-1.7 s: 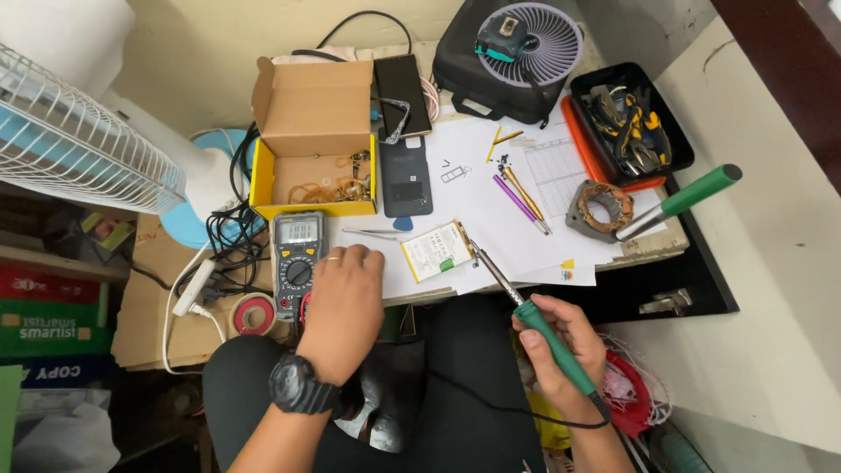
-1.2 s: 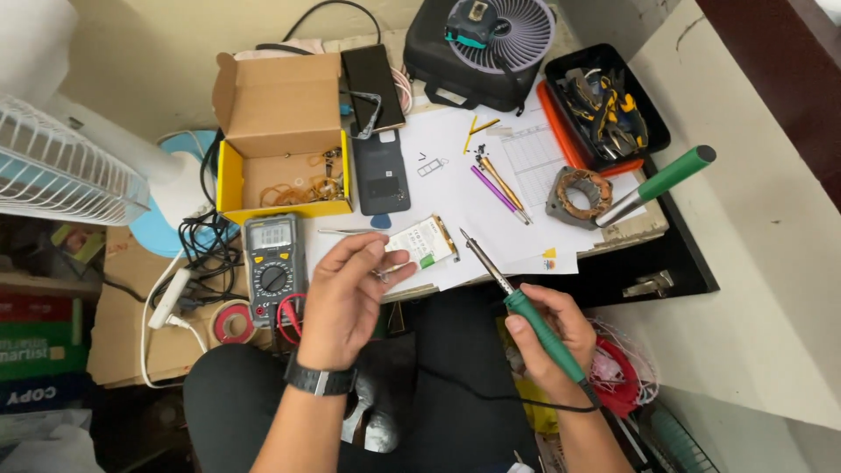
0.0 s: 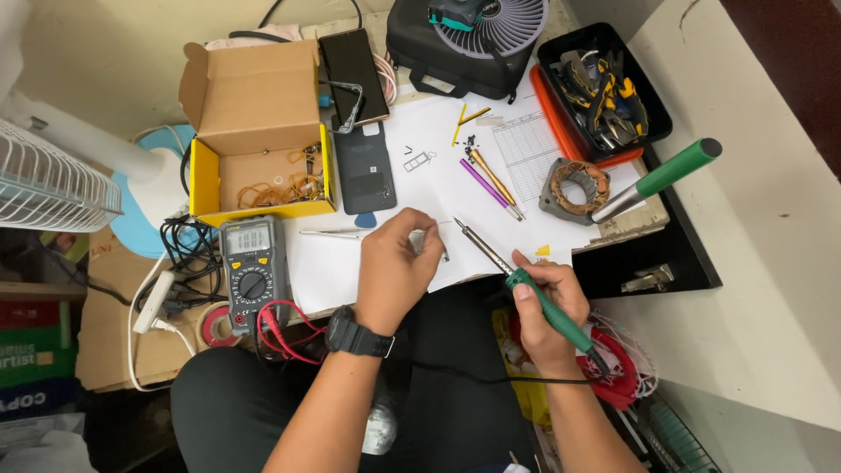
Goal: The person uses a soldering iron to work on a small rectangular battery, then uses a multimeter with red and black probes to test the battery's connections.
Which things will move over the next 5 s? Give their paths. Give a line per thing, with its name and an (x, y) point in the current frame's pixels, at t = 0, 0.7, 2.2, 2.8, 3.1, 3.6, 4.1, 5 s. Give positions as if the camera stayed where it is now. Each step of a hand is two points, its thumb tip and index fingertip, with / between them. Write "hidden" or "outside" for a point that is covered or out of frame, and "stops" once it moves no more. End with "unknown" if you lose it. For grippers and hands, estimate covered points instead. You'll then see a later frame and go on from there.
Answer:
green-handled soldering iron: (528, 288) (525, 288) (514, 290) (513, 290) (513, 290) (514, 290) (516, 291) (508, 295)
left hand: (428, 233)/(432, 230) (421, 236)/(425, 232) (414, 240)/(417, 240) stops
right hand: (521, 283)/(524, 275) (517, 284)/(522, 274) (507, 283)/(509, 274) (506, 283)/(508, 273) (507, 283)/(509, 273) (506, 284)/(509, 273) (505, 286)/(510, 275) (489, 291)/(499, 276)

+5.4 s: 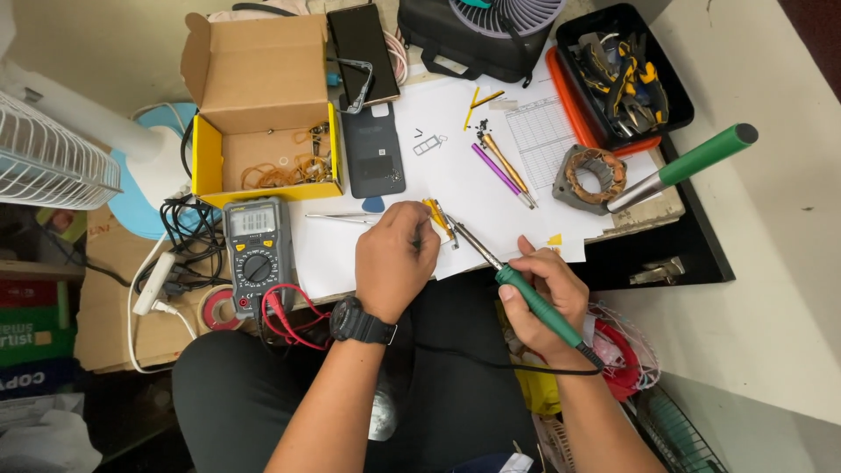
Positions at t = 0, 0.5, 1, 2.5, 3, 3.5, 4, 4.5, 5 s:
green-handled soldering iron: (518, 284) (519, 283) (517, 283) (549, 280) (588, 299) (657, 227) (651, 208) (635, 148) (593, 167)
folded silver solder wire: (417, 242) (417, 242) (417, 241) (407, 221) (377, 236) (346, 253) (342, 244) stops
left hand: (421, 224)/(424, 224) (421, 224)/(425, 225) (421, 224)/(425, 224) (421, 209)/(418, 200) (344, 264)/(340, 214) (350, 273)/(344, 237) (369, 329)/(371, 307) (399, 336)/(405, 315) (376, 348)/(379, 325)
right hand: (499, 280)/(509, 265) (500, 279)/(511, 264) (500, 279)/(509, 264) (526, 291)/(531, 274) (570, 310)/(585, 277) (641, 216)/(647, 210) (623, 197)/(626, 195) (597, 157)/(601, 170) (609, 230)/(631, 199)

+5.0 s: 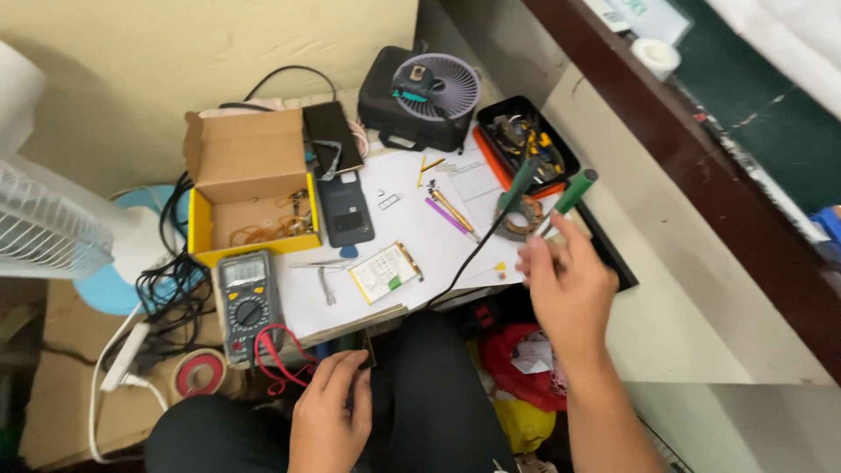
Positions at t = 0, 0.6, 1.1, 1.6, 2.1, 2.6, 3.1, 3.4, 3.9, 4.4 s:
red multimeter probe: hidden hidden hidden hidden (332, 406) (352, 410) (370, 415) (355, 392) stops
left hand: (365, 374)/(365, 353) (263, 412)/(255, 407) (265, 395)/(259, 378) (262, 404)/(258, 383) (303, 432)/(301, 385) (324, 401)/(319, 385) (369, 465)/(334, 383) (396, 431)/(398, 442) (245, 445)/(232, 411) (237, 422)/(275, 393)
right hand: (535, 242)/(546, 221) (357, 370)/(348, 368) (293, 338)/(278, 317) (291, 332)/(277, 322) (366, 442)/(350, 451) (336, 425)/(320, 382) (345, 399)/(357, 414) (342, 404)/(336, 392) (362, 425)/(363, 442) (346, 409)/(345, 409)

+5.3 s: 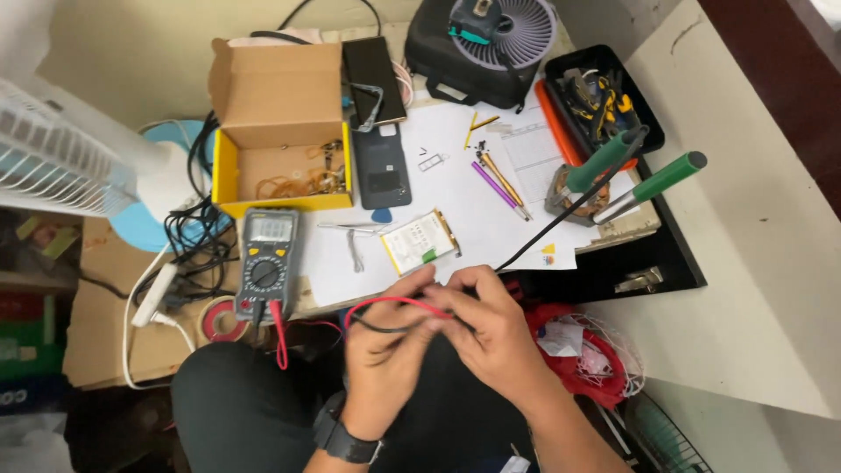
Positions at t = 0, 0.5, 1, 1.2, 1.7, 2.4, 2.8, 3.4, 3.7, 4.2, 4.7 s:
red multimeter probe: (453, 317) (478, 299) (524, 303) (512, 297) (449, 301) (481, 283) (502, 295) (479, 285) (486, 280) (441, 346) (400, 317)
black multimeter probe: (410, 322) (412, 338) (393, 212) (403, 214) (431, 272) (442, 289) (394, 263) (370, 326) (400, 345) (455, 379) (424, 335)
left hand: (434, 317)/(440, 305) (419, 349)/(435, 330) (380, 211)/(378, 205) (404, 217)/(401, 207) (437, 280)/(446, 300) (444, 296)/(452, 314) (386, 265)/(403, 248) (365, 315)/(375, 293) (388, 373)/(407, 356) (448, 404)/(463, 397) (422, 349)/(425, 335)
right hand: (441, 316)/(426, 286) (466, 296)/(455, 277) (519, 308)/(503, 281) (505, 300)/(490, 278) (447, 295)/(450, 287) (471, 287)/(481, 272) (492, 298)/(503, 286) (488, 290)/(495, 275) (480, 286)/(487, 268) (442, 340)/(433, 326) (441, 355)/(439, 332)

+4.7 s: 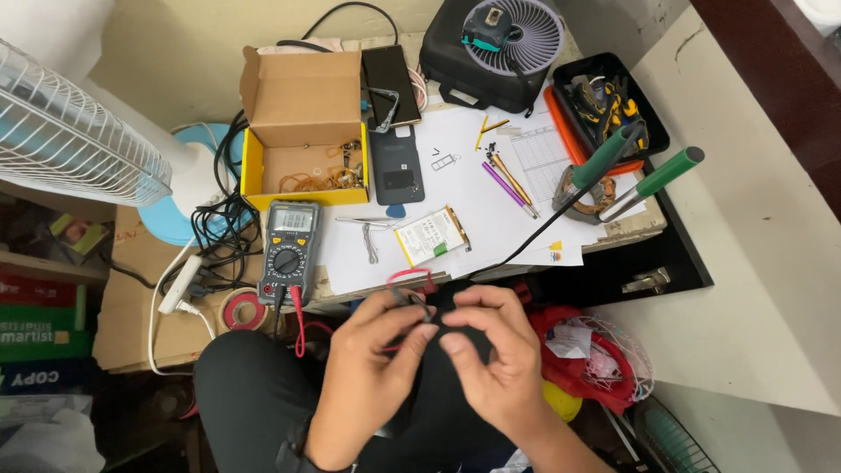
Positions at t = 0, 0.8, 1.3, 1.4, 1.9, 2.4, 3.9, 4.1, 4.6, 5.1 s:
red multimeter probe: (410, 300) (378, 287) (400, 238) (408, 222) (432, 194) (431, 212) (432, 219) stops
black multimeter probe: (432, 317) (514, 288) (515, 244) (520, 239) (499, 245) (491, 250) stops
left hand: (430, 330)/(434, 317) (384, 300)/(375, 294) (418, 239)/(430, 207) (430, 222)/(436, 202) (450, 193)/(458, 188) (450, 211)/(454, 206) (455, 222)/(459, 216) (445, 222)/(451, 215) stops
right hand: (448, 334)/(446, 314) (523, 327)/(493, 295) (502, 244)/(507, 230) (506, 241)/(514, 230) (491, 247)/(488, 237) (483, 245)/(483, 229) (477, 240)/(483, 238) stops

